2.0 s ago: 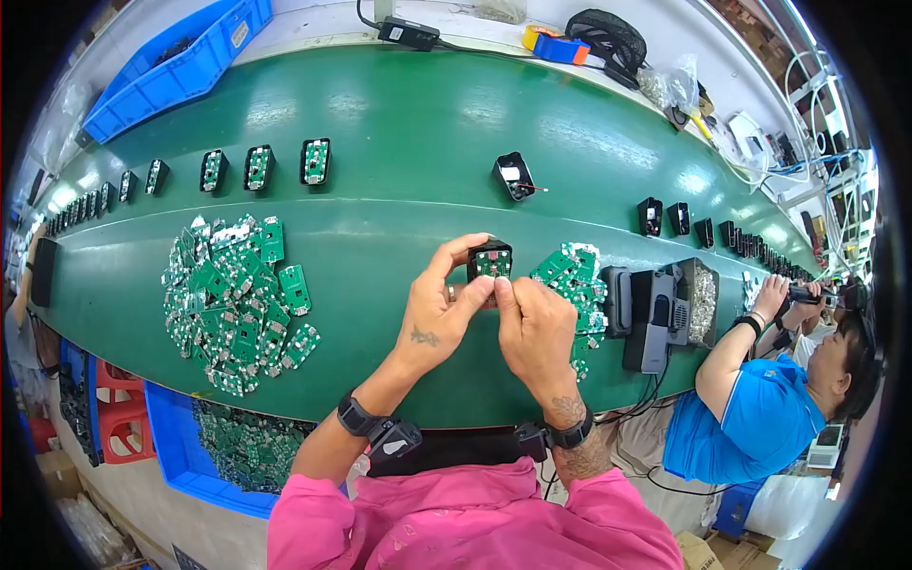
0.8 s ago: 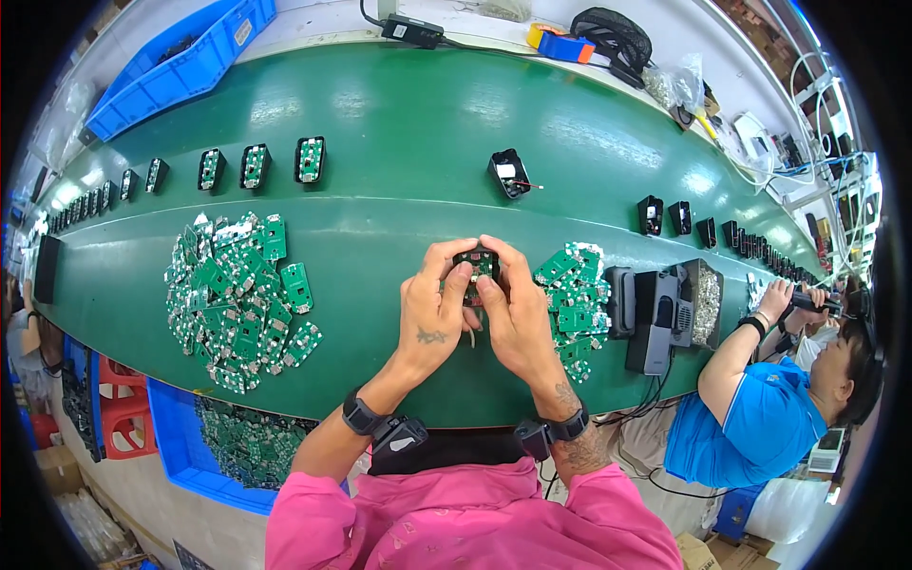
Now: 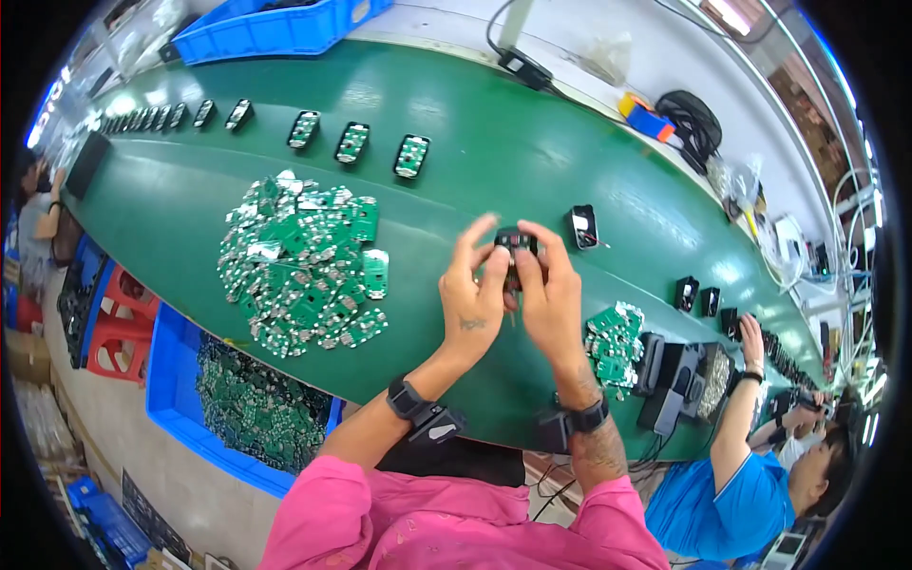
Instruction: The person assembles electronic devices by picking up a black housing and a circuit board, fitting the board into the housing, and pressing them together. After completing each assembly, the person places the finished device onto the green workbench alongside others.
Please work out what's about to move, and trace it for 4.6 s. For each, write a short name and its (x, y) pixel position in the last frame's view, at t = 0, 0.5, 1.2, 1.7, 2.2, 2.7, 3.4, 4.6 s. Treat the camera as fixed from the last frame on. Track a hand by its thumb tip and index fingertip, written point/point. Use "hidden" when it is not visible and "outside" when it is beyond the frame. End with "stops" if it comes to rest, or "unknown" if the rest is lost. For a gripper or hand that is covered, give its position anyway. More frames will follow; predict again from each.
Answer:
black plastic housing: (514, 251) (478, 167) (463, 158) stops
green circuit board: (513, 254) (478, 166) (463, 157) stops
black housing with fitted circuit board: (412, 157) (412, 157) (485, 115) (404, 142) (394, 140) stops
black plastic housing: (584, 227) (584, 227) (584, 227) (584, 227) (584, 227) (551, 282) (505, 314) (517, 350)
green circuit board: hidden hidden hidden hidden hidden hidden (556, 400) (525, 377)
left hand: (506, 253)/(509, 234) (482, 238)/(488, 247) (455, 233)/(473, 241) (445, 236)/(467, 246) (432, 235)/(452, 238) (551, 321)/(533, 247) (518, 345)/(526, 335) (520, 391)/(523, 312)
right hand: (524, 257)/(522, 231) (490, 163)/(512, 145) (514, 106)/(479, 115) (402, 158)/(417, 118) (499, 192)/(494, 130) (540, 306)/(563, 250) (544, 407)/(564, 407) (543, 375)/(545, 384)

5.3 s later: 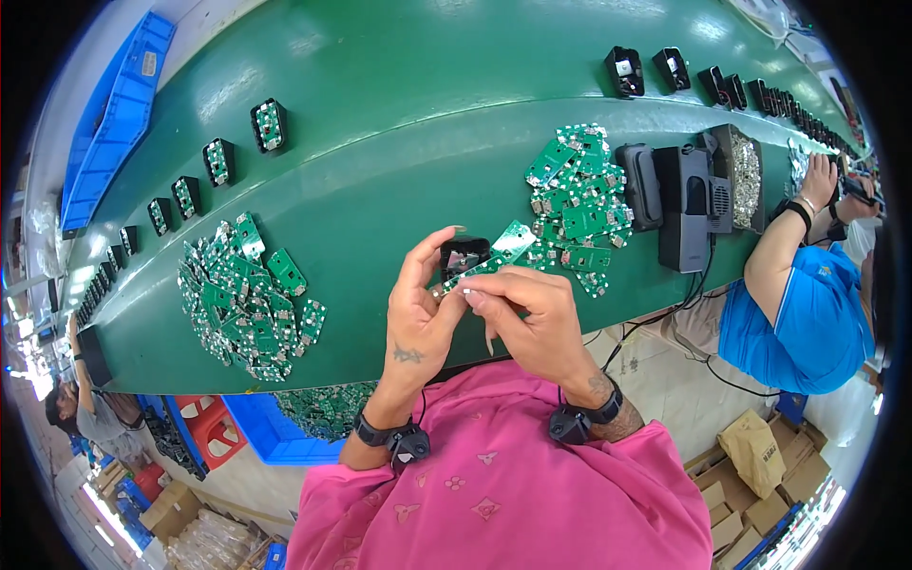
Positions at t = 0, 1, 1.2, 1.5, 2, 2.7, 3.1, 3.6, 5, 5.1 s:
black plastic housing: (463, 259) (471, 272) (465, 266) (446, 259) (452, 273) (476, 284) (465, 265) (450, 268) (193, 314) (168, 313)
green circuit board: (463, 281) (477, 291) (470, 287) (457, 279) (487, 284) (492, 309) (478, 291) (457, 284) hidden hidden
left hand: (468, 286)/(450, 228) (461, 304)/(480, 257) (460, 301)/(473, 252) (463, 289)/(446, 235) (487, 315)/(455, 235) (489, 303)/(475, 243) (457, 290)/(446, 235) (450, 288)/(436, 243) (230, 299)/(251, 256) (209, 307)/(233, 262)
right hand: (476, 297)/(465, 287) (493, 310)/(499, 311) (486, 306)/(489, 306) (470, 295)/(476, 292) (506, 270)/(510, 275) (501, 294)/(522, 316) (491, 291)/(503, 300) (473, 280)/(490, 291) (331, 264)/(320, 237) (347, 267)/(336, 242)

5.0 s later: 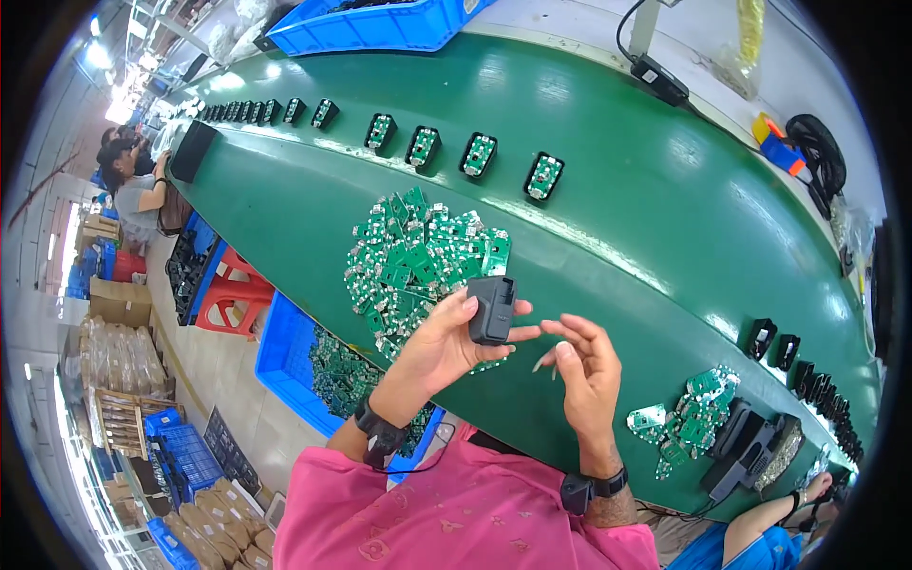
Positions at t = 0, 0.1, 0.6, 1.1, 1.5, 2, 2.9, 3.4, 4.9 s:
black plastic housing: (490, 311) (467, 287) (339, 129) (348, 119) stops
black plastic housing: (760, 338) (760, 338) (760, 338) (760, 338) (760, 338) (750, 326) (614, 374) (602, 408) (629, 428)
green circuit board: (646, 419) (646, 419) (646, 419) (646, 419) (646, 419) (646, 419) (650, 418) (613, 436) (612, 442)
left hand: (468, 297)/(497, 275) (437, 280)/(474, 261) (345, 137)/(327, 129) (345, 126)/(321, 117) (467, 289)/(472, 301) (636, 404)/(645, 366) (615, 404)/(618, 402) (600, 435)/(614, 429) (620, 457)/(642, 414)
right hand: (562, 346)/(563, 317) (559, 351)/(562, 326) (535, 380)/(543, 368) (527, 380)/(537, 367) (552, 365)/(556, 353) (733, 339)/(761, 325) (660, 431)/(659, 419) (640, 439)/(634, 428) (622, 459)/(624, 453)

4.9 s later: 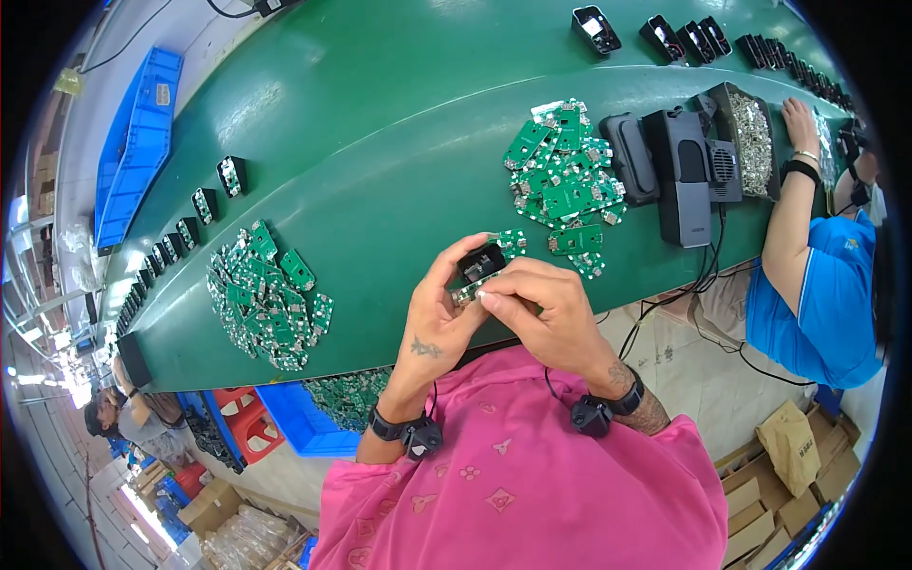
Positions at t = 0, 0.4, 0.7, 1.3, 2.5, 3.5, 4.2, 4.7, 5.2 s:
black plastic housing: (480, 262) (472, 257) (480, 264) (472, 277) (446, 265) (463, 261) (445, 267) (447, 274) (443, 277)
green circuit board: (475, 289) (479, 280) (482, 288) (473, 300) (443, 291) (459, 293) (457, 292) (451, 282) (446, 280)
left hand: (499, 298)/(483, 236) (483, 291)/(469, 229) (481, 301)/(491, 246) (470, 312)/(483, 255) (463, 309)/(443, 243) (463, 293)/(459, 242) (440, 290)/(428, 236) (441, 282)/(442, 247) (431, 268)/(432, 241)
right hand: (491, 300)/(487, 292) (500, 298)/(501, 294) (503, 302)/(507, 300) (497, 312)/(505, 311) (456, 294)/(471, 288) (465, 294)/(484, 297) (462, 286)/(484, 294) (466, 275)/(473, 254) (455, 268)/(439, 227)

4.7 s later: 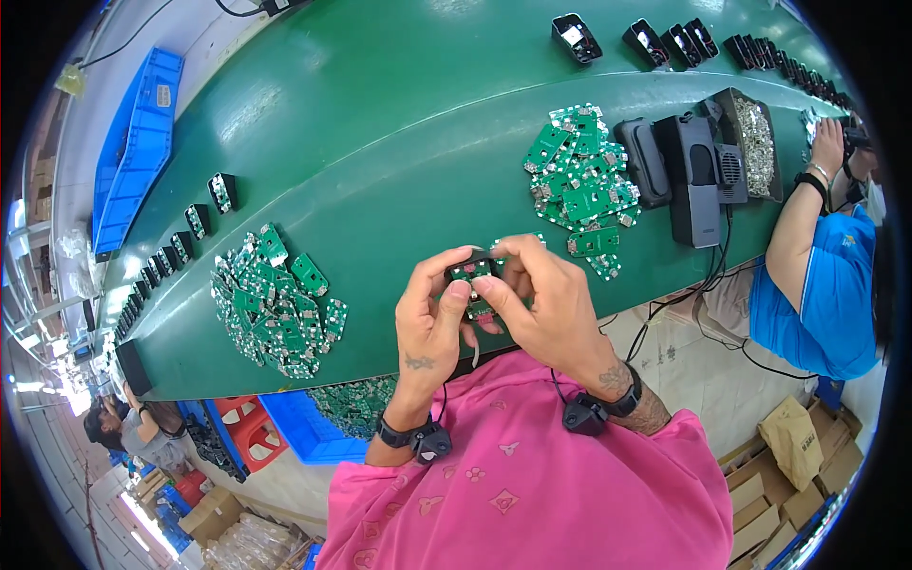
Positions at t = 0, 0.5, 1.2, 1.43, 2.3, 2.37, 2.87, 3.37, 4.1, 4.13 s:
black plastic housing: (222, 192) (222, 192) (321, 114) (308, 128) stops
green circuit board: (219, 192) (219, 192) (320, 113) (307, 127) stops
black plastic housing: (576, 38) (576, 38) (576, 38) (576, 38) (438, 132) (432, 132) (433, 149) (456, 163) stops
green circuit board: (519, 242) (519, 242) (519, 242) (519, 242) (519, 242) (519, 242) (520, 283) (501, 163) (506, 153) (506, 154)
left hand: (464, 285)/(463, 250) (453, 271)/(453, 244) (309, 110)/(310, 97) (287, 117)/(269, 107) (479, 156)/(433, 102) (475, 154)/(432, 102) (452, 157)/(453, 121) (502, 187)/(484, 143) (499, 180)/(483, 145) (500, 179)/(483, 145)
right hand: (490, 278)/(496, 257) (478, 271)/(462, 229) (469, 290)/(465, 279) (502, 227)/(506, 213) (517, 261)/(535, 205) (518, 305)/(529, 251) (550, 294)/(550, 291) (524, 188)/(521, 174) stops

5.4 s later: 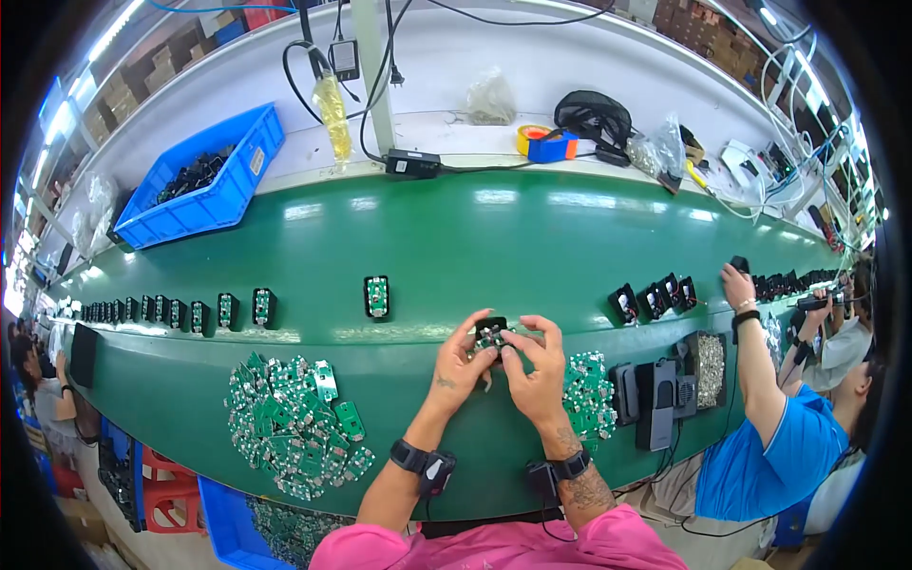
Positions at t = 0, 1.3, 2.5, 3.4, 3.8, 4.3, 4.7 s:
black plastic housing: (490, 333) (513, 335) (500, 330) (510, 340) stops
green circuit board: (494, 342) (503, 350) (509, 349) (504, 360) (504, 359) (498, 373) (505, 360)
left hand: (496, 351)/(489, 311) (503, 356)/(515, 327) (512, 364)/(497, 314) (496, 354)/(500, 318) stops
right hand: (509, 352)/(504, 331) (520, 361)/(520, 359) (528, 343)/(529, 337) (513, 353)/(518, 365) (515, 350)/(519, 361) (510, 363)/(515, 371) (515, 351)/(520, 359)

